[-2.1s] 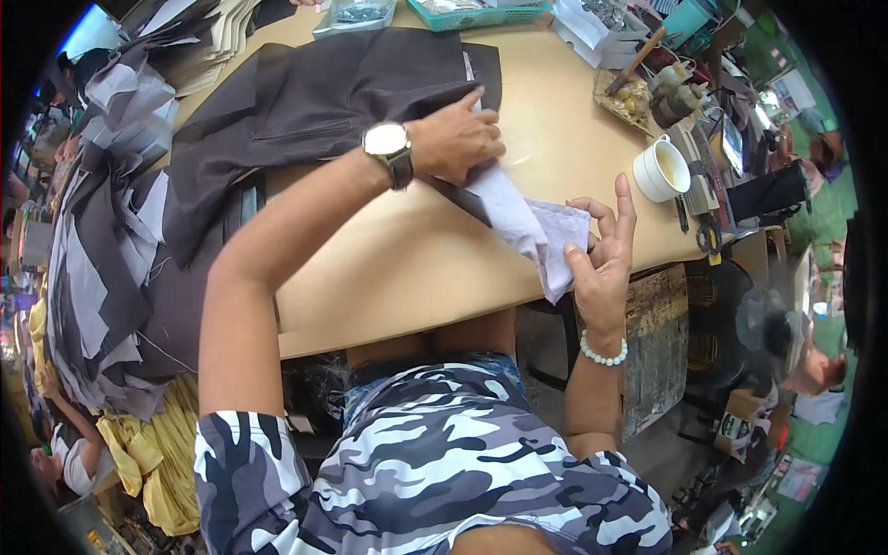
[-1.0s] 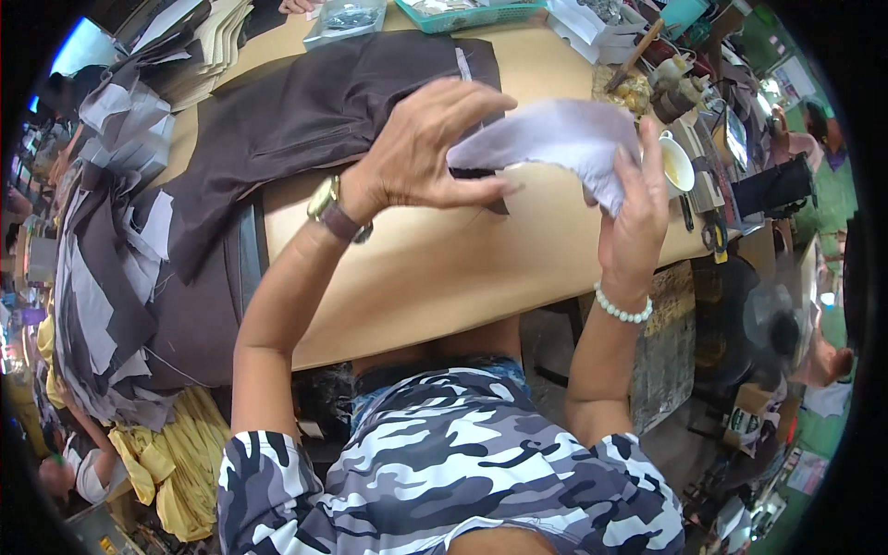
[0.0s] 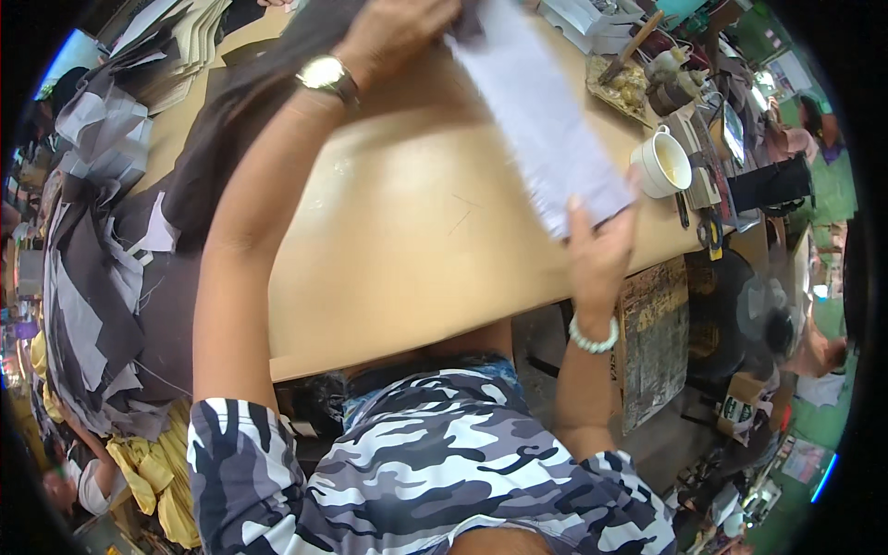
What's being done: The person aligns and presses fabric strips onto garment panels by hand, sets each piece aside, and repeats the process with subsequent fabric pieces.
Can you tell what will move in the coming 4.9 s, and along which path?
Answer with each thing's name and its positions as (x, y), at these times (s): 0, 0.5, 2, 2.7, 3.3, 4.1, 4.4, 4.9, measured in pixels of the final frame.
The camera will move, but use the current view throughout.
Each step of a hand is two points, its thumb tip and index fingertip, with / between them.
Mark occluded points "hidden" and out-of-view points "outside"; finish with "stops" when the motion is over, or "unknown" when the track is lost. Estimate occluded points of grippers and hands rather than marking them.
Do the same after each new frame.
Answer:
dark brown garment panel with lavender fabric strips: (298, 49) (356, 69) (343, 65) (329, 77) (311, 95) stops
left hand: (433, 21)/(449, 13) (499, 105)/(505, 97) (457, 105)/(445, 87) (461, 122)/(448, 93) (460, 118)/(448, 87) stops
right hand: (576, 198)/(634, 169) (566, 230)/(617, 187) (696, 194)/(685, 185) (495, 146)/(464, 142) (498, 161)/(466, 158) (525, 314)/(505, 296) (510, 216)/(483, 200) (511, 230)/(483, 211)

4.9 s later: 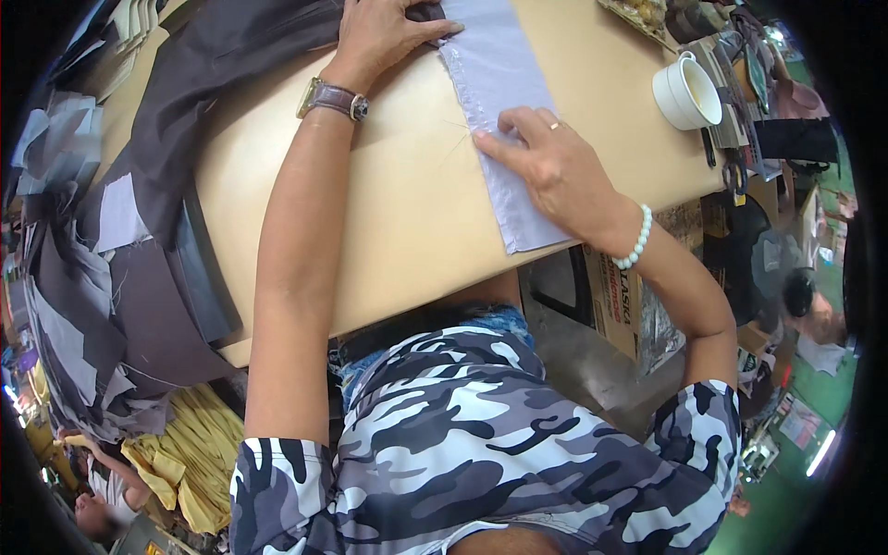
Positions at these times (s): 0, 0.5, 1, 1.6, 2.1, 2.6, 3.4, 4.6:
dark brown garment panel with lavender fabric strips: (257, 31) (257, 31) (257, 31) outside outside (275, 1) (271, 12) outside
left hand: (454, 26)/outside (455, 27)/outside (459, 28)/outside outside (259, 205)/(208, 203) (228, 170)/(251, 150) (191, 144)/(179, 136) (173, 39)/(166, 17)
right hand: (522, 160)/(488, 138) (544, 278)/(526, 247) (497, 285)/(510, 218) (548, 224)/(562, 176) (536, 194)/(575, 142) (360, 129)/(400, 70) (357, 215)/(368, 131) (262, 79)/outside

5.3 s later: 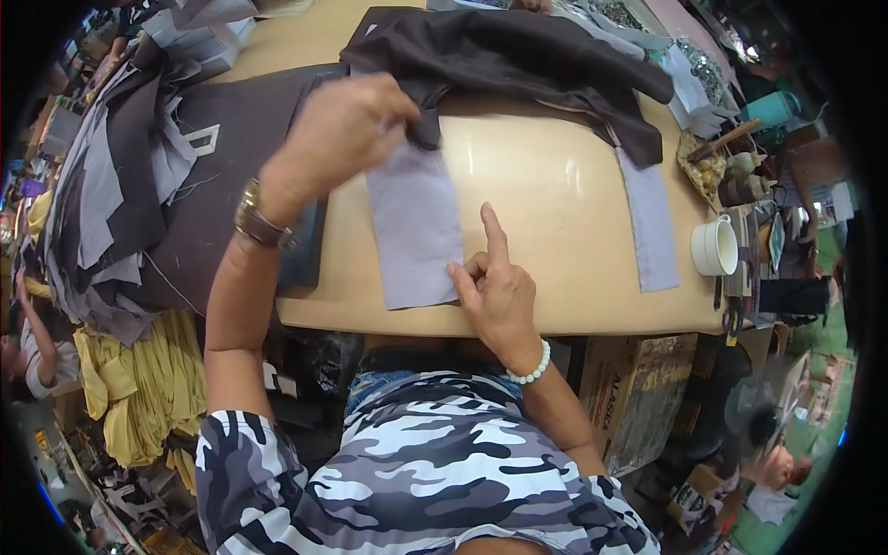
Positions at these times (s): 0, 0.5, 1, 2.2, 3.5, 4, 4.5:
dark brown garment panel with lavender fabric strips: (513, 62) (507, 54) (514, 66) (551, 85) (529, 75) (511, 69) (516, 67)
left hand: (389, 127)/(414, 107) (316, 24)/(303, 16) (386, 156)/(393, 132) (408, 128)/(414, 119) (428, 134)/(435, 120) stops
right hand: (455, 269)/(492, 209) (444, 277)/(475, 216) (392, 315)/(395, 249) (703, 176)/(722, 166) (477, 188)/(461, 136) (486, 175)/(454, 148) (486, 168)/(448, 153)

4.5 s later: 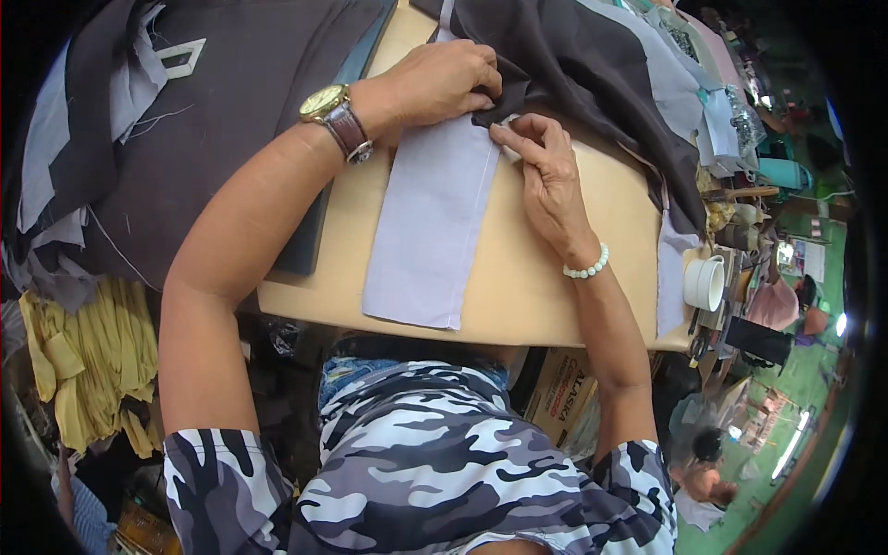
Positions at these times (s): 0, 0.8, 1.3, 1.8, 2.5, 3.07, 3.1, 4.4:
dark brown garment panel with lavender fabric strips: (583, 62) (582, 67) (582, 72) (593, 85) (603, 95) (652, 128) (641, 125) (590, 101)
left hand: (483, 102)/(489, 93) (483, 102)/(493, 93) (483, 98)/(490, 89) (484, 97)/(488, 87) (486, 97)/(487, 86) (547, 102)/(545, 87) (579, 104)/(579, 88) (659, 168)/(666, 150)
right hand: (528, 160)/(495, 132) (509, 219)/(480, 205) (499, 276)/(465, 261) (491, 265)/(467, 234) (473, 340)/(454, 308) (670, 310)/(700, 311) (671, 315)/(702, 323) (618, 371)/(667, 374)

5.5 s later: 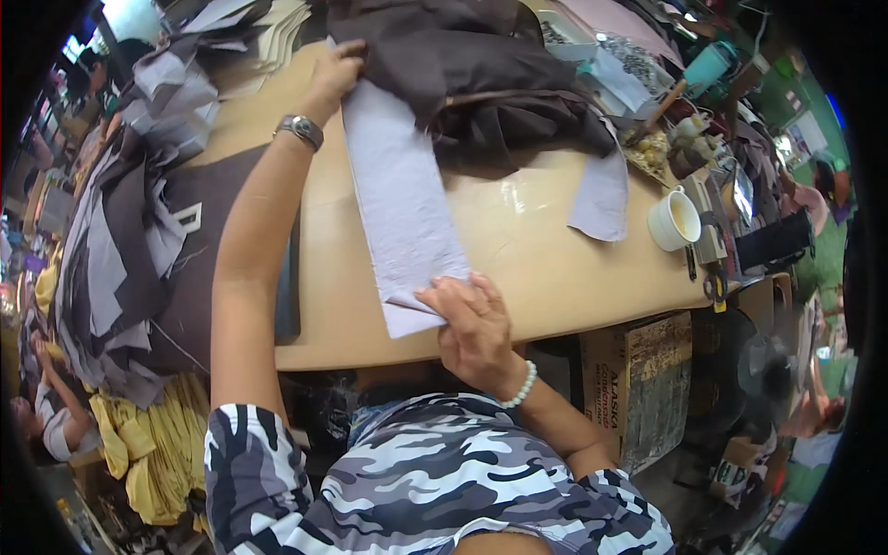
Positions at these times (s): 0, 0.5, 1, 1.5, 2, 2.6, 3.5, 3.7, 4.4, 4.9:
dark brown garment panel with lavender fabric strips: (472, 83) (442, 113) (455, 114) (459, 112) (426, 110) (402, 105) (415, 120) stops
left hand: (358, 67)/(363, 43) (350, 114)/(351, 96) (356, 185)/(374, 167) (336, 183)/(358, 173) (378, 216)/(375, 167) (383, 228)/(387, 173) (384, 234)/(395, 164) (385, 235)/(395, 162) unknown
right hand: (442, 320)/(428, 290) (416, 302)/(413, 254) (666, 213)/(690, 203) (704, 225)/(699, 220) (485, 194)/(461, 150) (426, 175)/(415, 109) (422, 192)/(390, 186) (422, 189)/(390, 188) (418, 191)/(386, 189) (432, 307)/(407, 310)

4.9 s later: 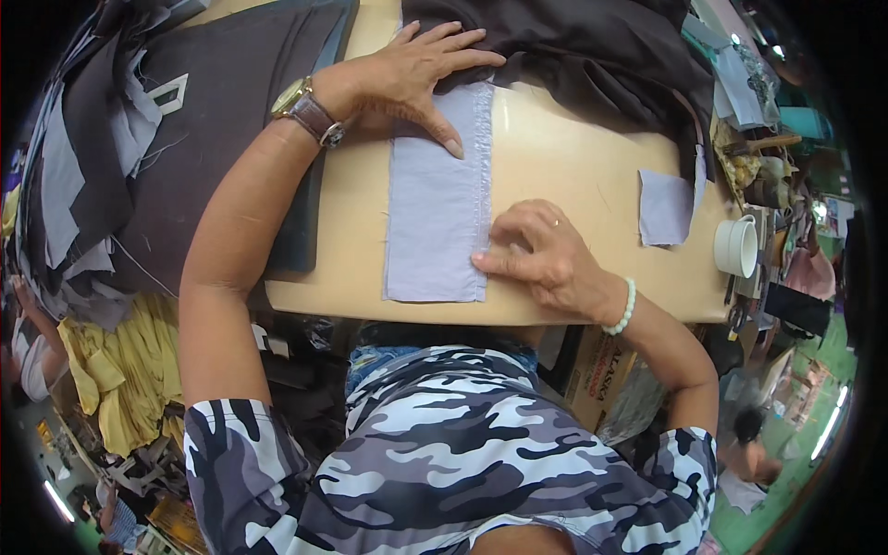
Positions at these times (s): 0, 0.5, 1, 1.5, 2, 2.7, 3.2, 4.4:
dark brown garment panel with lavender fabric strips: (576, 35) (576, 35) (576, 35) (639, 50) (656, 61) (663, 36) (601, 26) (576, 12)
left hand: (444, 152)/(498, 61) (444, 154)/(498, 60) (444, 146)/(499, 55) (479, 94)/(487, 69) (673, 164)/(697, 164) (667, 84)/(675, 88) (628, 114)/(656, 120) (616, 111)/(652, 112)
right hand: (508, 255)/(480, 254) (508, 315)/(476, 294) (503, 325)/(486, 299) (693, 222)/(735, 210) (732, 252)/(775, 228) (683, 282)/(700, 264) (727, 242)/(743, 245) (664, 163)/(648, 140)

